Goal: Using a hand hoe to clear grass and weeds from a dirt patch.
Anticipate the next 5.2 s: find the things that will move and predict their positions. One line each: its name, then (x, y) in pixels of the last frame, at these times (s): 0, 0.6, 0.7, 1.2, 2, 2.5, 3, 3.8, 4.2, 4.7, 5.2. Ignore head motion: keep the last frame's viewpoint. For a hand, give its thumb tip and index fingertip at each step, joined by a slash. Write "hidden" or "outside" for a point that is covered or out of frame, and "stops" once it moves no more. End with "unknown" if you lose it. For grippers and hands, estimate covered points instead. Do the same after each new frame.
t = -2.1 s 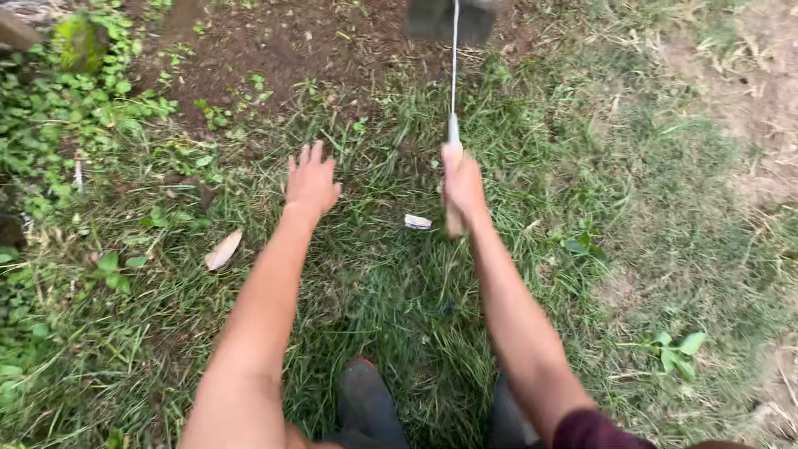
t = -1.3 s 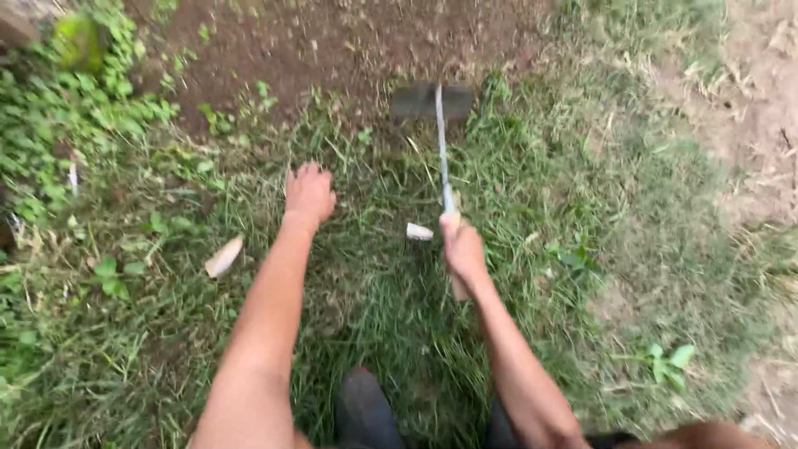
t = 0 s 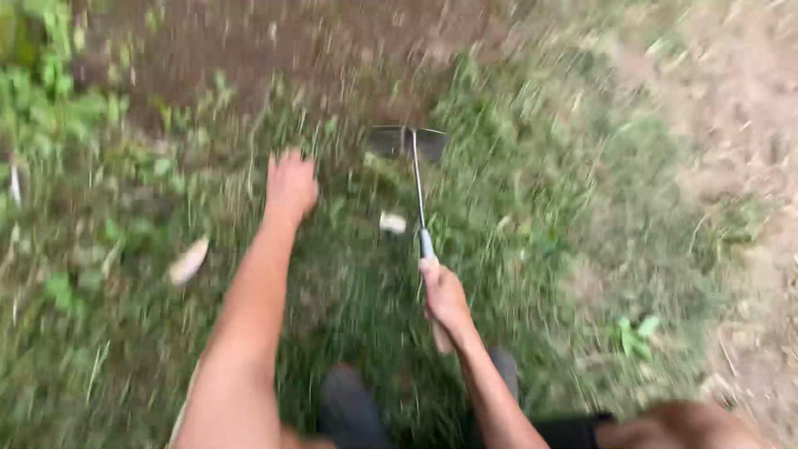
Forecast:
hand hoe with wooden handle: (423, 224) (460, 189) (481, 130) (482, 124) (464, 142) (441, 239) (423, 225) (422, 169) (448, 217) (438, 168) (376, 100)
left hand: (313, 181)/(309, 162) (316, 190)/(312, 170) (323, 183)/(319, 162) (323, 182)/(319, 160) (321, 181)/(315, 159) (325, 169)/(326, 137) (308, 166)/(306, 138) (312, 174)/(303, 136) (373, 228)/(385, 167) (324, 237)/(335, 227) (272, 282)/(264, 267)
right hand: (430, 265)/(428, 284) (460, 219)/(460, 235) (476, 176)/(475, 179) (476, 169)/(475, 185) (461, 169)/(465, 184) (441, 280)/(443, 299) (423, 260)/(422, 280) (426, 236)/(423, 246) (440, 265)/(442, 273) (433, 213)/(438, 218) (376, 151)/(377, 160)

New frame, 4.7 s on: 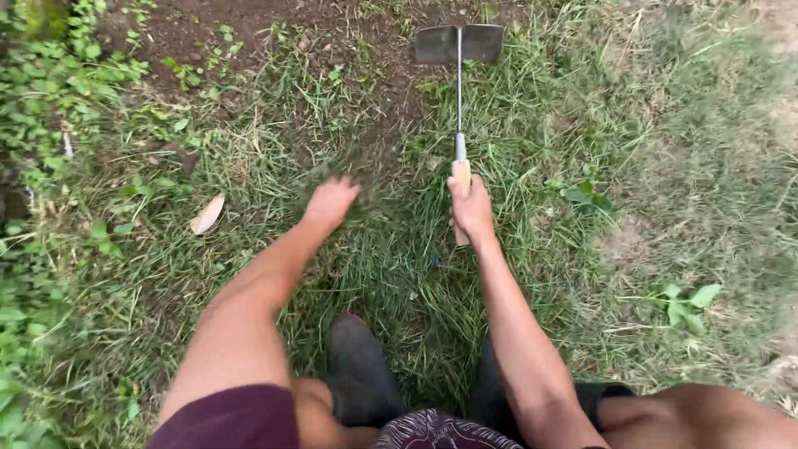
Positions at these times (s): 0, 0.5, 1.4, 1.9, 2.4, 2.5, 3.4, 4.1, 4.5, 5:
hand hoe with wooden handle: (460, 127) (393, 50) (388, 108) (392, 95) (393, 116) (386, 183) (363, 152) (340, 122) (365, 234) (423, 92)
left hand: (342, 199)/(354, 189) (288, 240)/(282, 225) (288, 163)/(286, 154) (291, 159)/(288, 150) (292, 153)/(289, 147) (295, 150)/(287, 139) (273, 147)/(271, 150) (267, 146)/(261, 141) (249, 132)/(233, 108) (370, 183)/(360, 124)
right hand: (451, 177)/(458, 184) (393, 108)/(394, 118) (395, 168)/(399, 186) (395, 155)/(393, 174) (400, 198)/(397, 213) (397, 237)/(396, 247) (370, 203)/(375, 219) (353, 179)/(358, 203) (387, 278)/(390, 297) (430, 156)/(431, 170)

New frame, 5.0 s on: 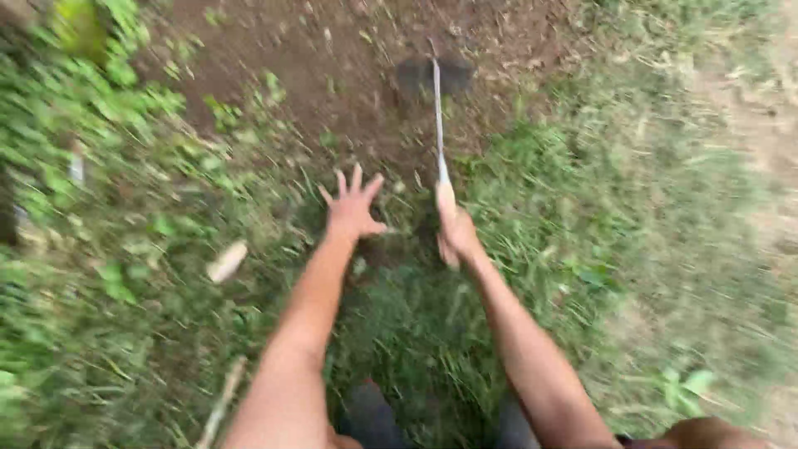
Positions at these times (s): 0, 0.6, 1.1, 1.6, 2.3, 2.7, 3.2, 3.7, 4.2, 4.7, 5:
hand hoe with wooden handle: (441, 152) (466, 171) (475, 162) (465, 133) (464, 124) (498, 162) (480, 164) (521, 137) (513, 149) (495, 154) (486, 203)
left hand: (386, 233)/(381, 177) (386, 235)/(385, 192) (376, 213)/(384, 199) (262, 300)/(263, 290) (476, 169)/(468, 172) (496, 207)/(487, 212) (480, 226)/(469, 225) (513, 230)/(505, 234) (510, 240)/(505, 244) (504, 241)/(499, 249) (506, 291)/(501, 298)
right hand: (445, 212)/(444, 224) (466, 225)/(460, 236) (477, 202)/(477, 219) (467, 186)/(467, 198) (538, 215)/(541, 211) (553, 203)/(560, 201) (507, 181)/(507, 211) (508, 145)/(497, 164) (502, 155)/(491, 176) (481, 178)/(474, 201) (480, 204)/(476, 228)

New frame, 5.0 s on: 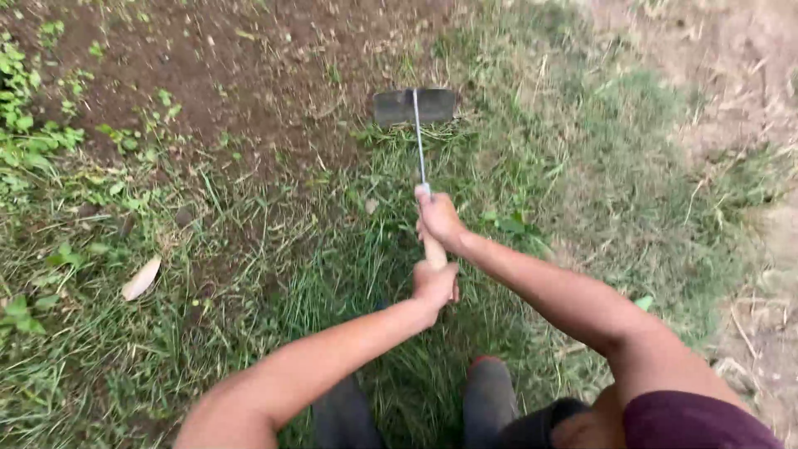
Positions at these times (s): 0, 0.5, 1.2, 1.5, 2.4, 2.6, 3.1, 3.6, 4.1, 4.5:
hand hoe with wooden handle: (423, 181) (429, 193) (442, 183) (432, 216) (427, 147) (419, 170) (424, 164) (443, 208) (460, 115) (450, 140)
left hand: (456, 266)/(453, 274) (454, 277)/(449, 287) (478, 217)/(474, 224) (454, 270)/(454, 265) (452, 230)/(457, 225) (455, 228)/(460, 231) (461, 220)/(460, 232) (473, 296)/(472, 306) (480, 194)/(459, 164) (493, 200)/(485, 196)
right hand: (418, 183)/(420, 208) (422, 207)/(423, 231) (439, 182)/(440, 200) (430, 223)/(430, 235) (424, 177)/(426, 195) (416, 203)/(418, 219) (420, 181)/(425, 209) (438, 225)/(440, 244) (449, 134)/(455, 153) (445, 171)/(449, 186)

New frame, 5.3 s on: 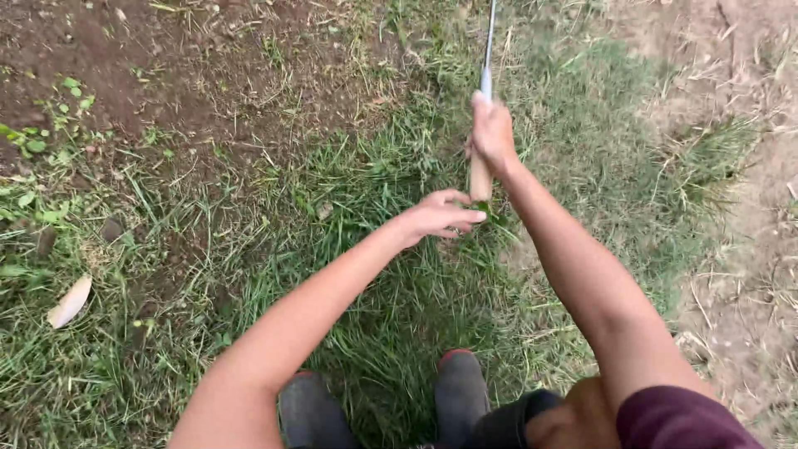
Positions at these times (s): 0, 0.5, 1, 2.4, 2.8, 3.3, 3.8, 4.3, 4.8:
hand hoe with wooden handle: (486, 66) (500, 113) (523, 95) (448, 146) (459, 151) (431, 96) (401, 139) (412, 130) (428, 78)
left hand: (483, 216)/(468, 196) (467, 226)/(462, 214) (452, 217)/(448, 212) (361, 195)/(358, 192) (360, 196)/(360, 190) (339, 210)/(338, 202) (334, 203)/(336, 196) (342, 191)/(335, 160) (393, 243)/(375, 193)
right hand: (476, 91)/(476, 117) (500, 127)/(506, 144) (509, 127)/(508, 144) (447, 167)/(457, 188) (451, 180)/(456, 187) (428, 126)/(434, 146) (397, 160)/(403, 180) (412, 148)/(418, 173) (430, 105)/(435, 125)

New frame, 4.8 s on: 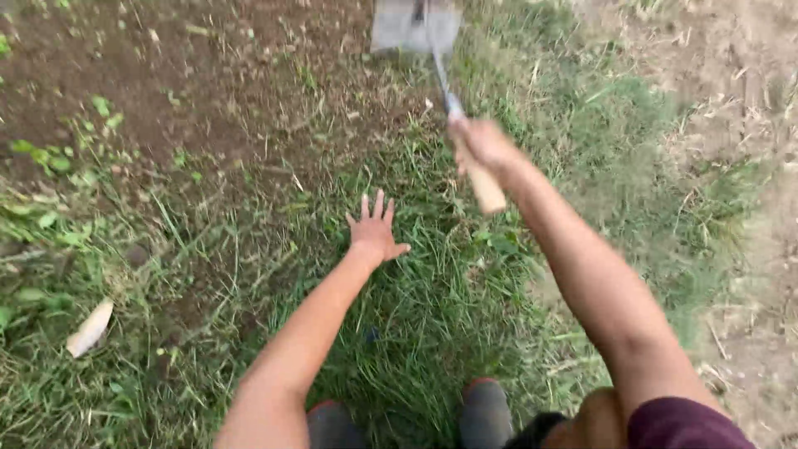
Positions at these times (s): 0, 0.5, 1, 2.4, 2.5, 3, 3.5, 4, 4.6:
hand hoe with wooden handle: (450, 96) (484, 64) (466, 111) (500, 197) (497, 202) (476, 207) (462, 206) (457, 196) (486, 200)
left hand: (409, 254)/(392, 204) (406, 258)/(393, 204) (397, 260)/(390, 206) (431, 260)/(442, 222) (434, 257)/(441, 210) (402, 228)/(403, 208) (371, 333)/(359, 299) (367, 326)/(349, 282) (394, 321)/(392, 274)
right hand: (451, 121)/(455, 141) (468, 98)/(469, 110) (463, 132)/(468, 153) (494, 233)/(501, 230) (500, 246)/(506, 254) (482, 252)/(491, 271) (461, 243)/(459, 257) (449, 239)/(455, 240) (485, 249)/(488, 265)

